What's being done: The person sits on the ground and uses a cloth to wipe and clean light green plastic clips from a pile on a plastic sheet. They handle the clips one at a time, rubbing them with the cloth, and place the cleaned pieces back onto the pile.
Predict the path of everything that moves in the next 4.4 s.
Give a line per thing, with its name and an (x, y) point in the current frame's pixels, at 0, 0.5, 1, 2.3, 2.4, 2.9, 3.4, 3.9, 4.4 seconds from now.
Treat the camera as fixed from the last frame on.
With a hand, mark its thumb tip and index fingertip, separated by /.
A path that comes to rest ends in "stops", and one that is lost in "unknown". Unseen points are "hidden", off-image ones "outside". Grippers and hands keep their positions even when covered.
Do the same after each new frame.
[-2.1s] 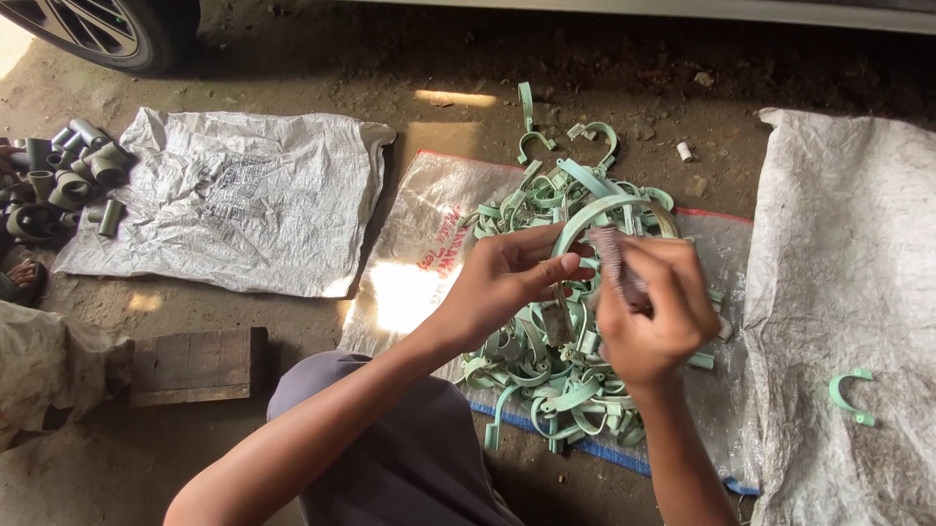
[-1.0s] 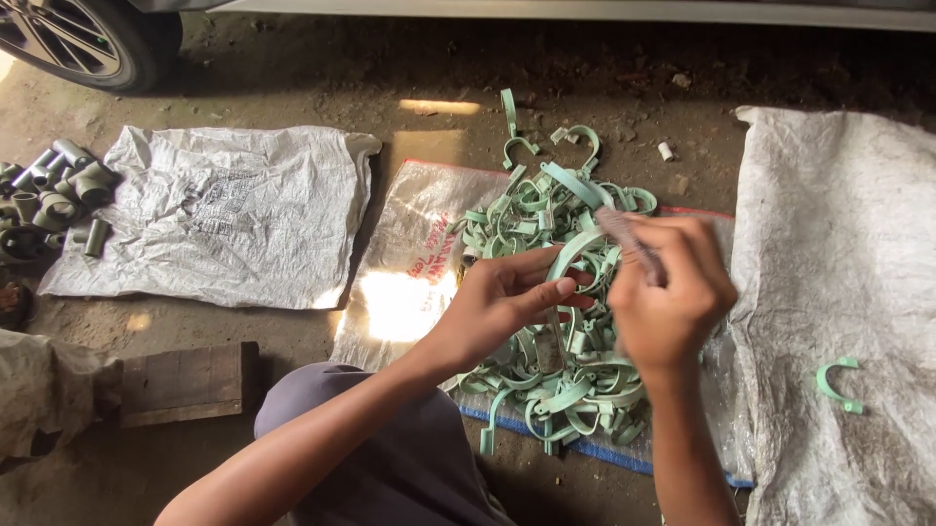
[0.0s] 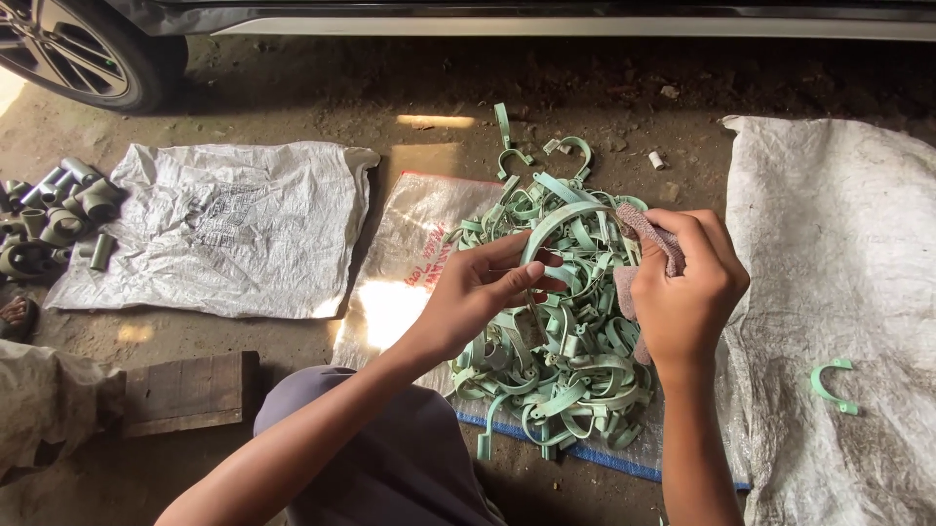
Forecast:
pinkish-brown cloth: (648, 254) (633, 247) (624, 250) (614, 254) (615, 259) (630, 268) (607, 278) (607, 281) (615, 273)
left hand: (547, 264)/(549, 232) (545, 272)/(545, 230) (541, 277)/(538, 236) (545, 278)/(543, 233) (540, 274)/(536, 231) (542, 266)/(536, 224) (562, 291)/(548, 242) stops
right hand: (650, 215)/(648, 219) (660, 223)/(639, 219) (636, 219)/(630, 229) (628, 221)/(623, 231) (625, 215)/(636, 221) (625, 221)/(646, 215) (614, 228)/(626, 236) (606, 227)/(618, 232) (614, 227)/(621, 231)

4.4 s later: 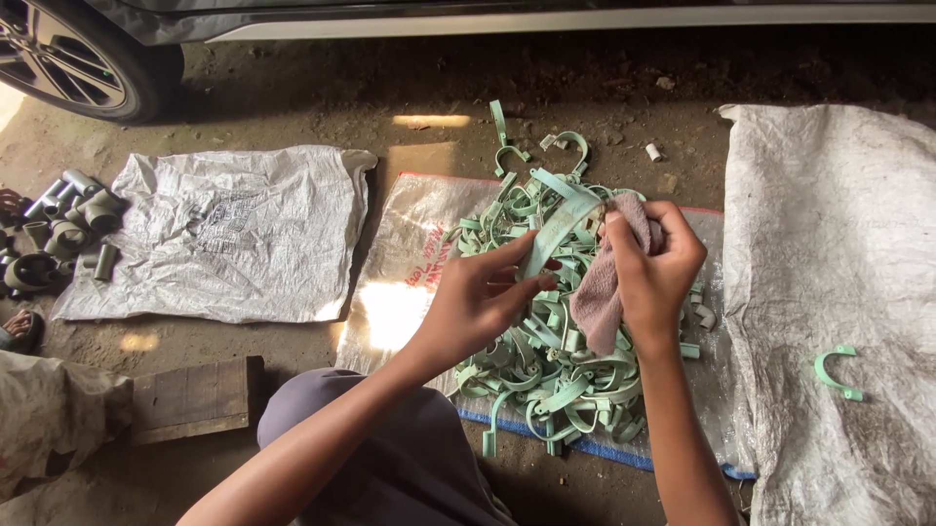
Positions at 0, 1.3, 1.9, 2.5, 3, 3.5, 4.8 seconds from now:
large light green curved plastic clip: (570, 212) (575, 213) (588, 213) (585, 266) (585, 268) (568, 249) (564, 250)
pinkish-brown cloth: (608, 266) (601, 289) (678, 291) (680, 280) (645, 262) (592, 283) (605, 263)
left hand: (557, 290)/(549, 238) (555, 281)/(549, 228) (542, 271)/(557, 237) (521, 286)/(551, 263) (524, 265)/(555, 263) (521, 263)/(539, 260) (533, 258)/(537, 264)
right hand: (606, 220)/(613, 224) (608, 223)/(614, 227) (661, 235)/(670, 238) (674, 218)/(688, 234) (624, 245)/(637, 234) (567, 276)/(582, 263) (580, 250)/(589, 256)

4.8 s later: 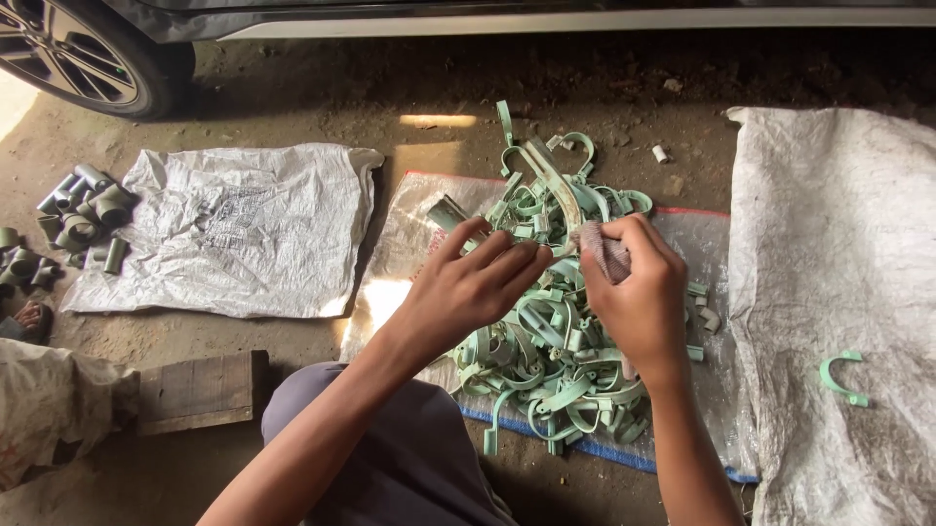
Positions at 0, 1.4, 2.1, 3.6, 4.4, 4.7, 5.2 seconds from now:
large light green curved plastic clip: (565, 244) (572, 257) (593, 290) (564, 245) (568, 247) (569, 232) (619, 212)
pinkish-brown cloth: (605, 257) (618, 256) (642, 252) (589, 279) (598, 266) (577, 271) (674, 213)
left hand: (534, 252)/(537, 258) (533, 263)/(533, 269) (543, 285)/(547, 297) (530, 256)/(528, 262) (535, 265)/(529, 269) (533, 261)/(530, 265) (550, 226)/(588, 216)
right hand: (581, 245)/(590, 251) (587, 240)/(599, 251) (616, 219)/(616, 229) (552, 267)/(552, 271) (582, 251)/(581, 245) (564, 262)/(565, 253) (658, 176)/(665, 177)

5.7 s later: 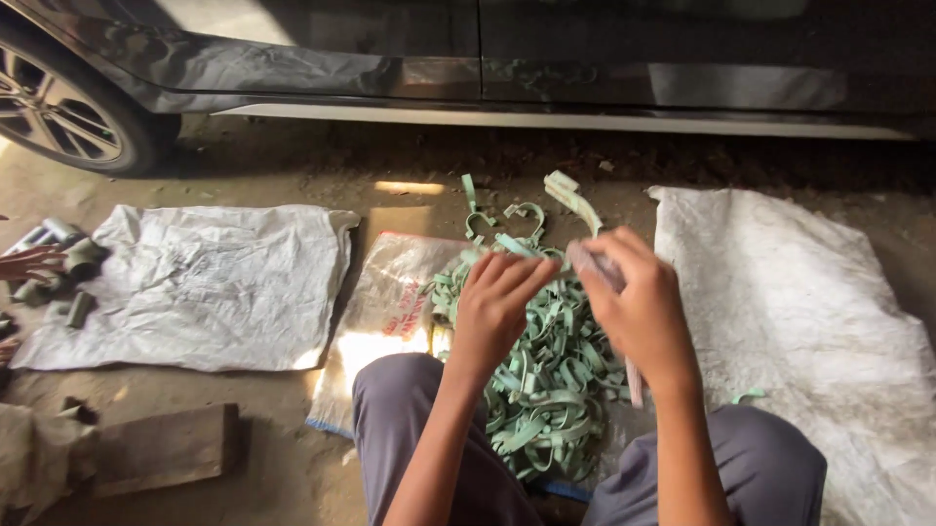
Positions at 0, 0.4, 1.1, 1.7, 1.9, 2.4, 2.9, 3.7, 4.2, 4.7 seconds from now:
large light green curved plastic clip: (588, 226) (599, 291) (610, 357) (614, 342) (628, 339) (660, 360) (641, 344) (495, 267) (520, 237) (507, 238)
pinkish-brown cloth: (601, 273) (635, 281) (644, 288) (687, 331) (711, 300) (705, 287) (685, 293) (623, 332) (625, 342) (585, 309)
left hand: (514, 282)/(555, 265) (560, 298)/(574, 298) (570, 362)/(577, 357) (575, 346)/(579, 341) (585, 344)/(591, 341) (617, 366)/(632, 362) (606, 353)/(616, 346) (457, 275)/(484, 267) (469, 269)/(494, 257) (461, 276)/(475, 260)
right hand: (576, 264)/(576, 257) (620, 266)/(617, 268) (641, 287)/(626, 269) (686, 286)/(688, 285) (705, 263)/(705, 265) (686, 268)/(691, 264) (662, 276)/(671, 279) (631, 274)/(623, 270) (643, 286)/(648, 286) (577, 297)/(576, 285)

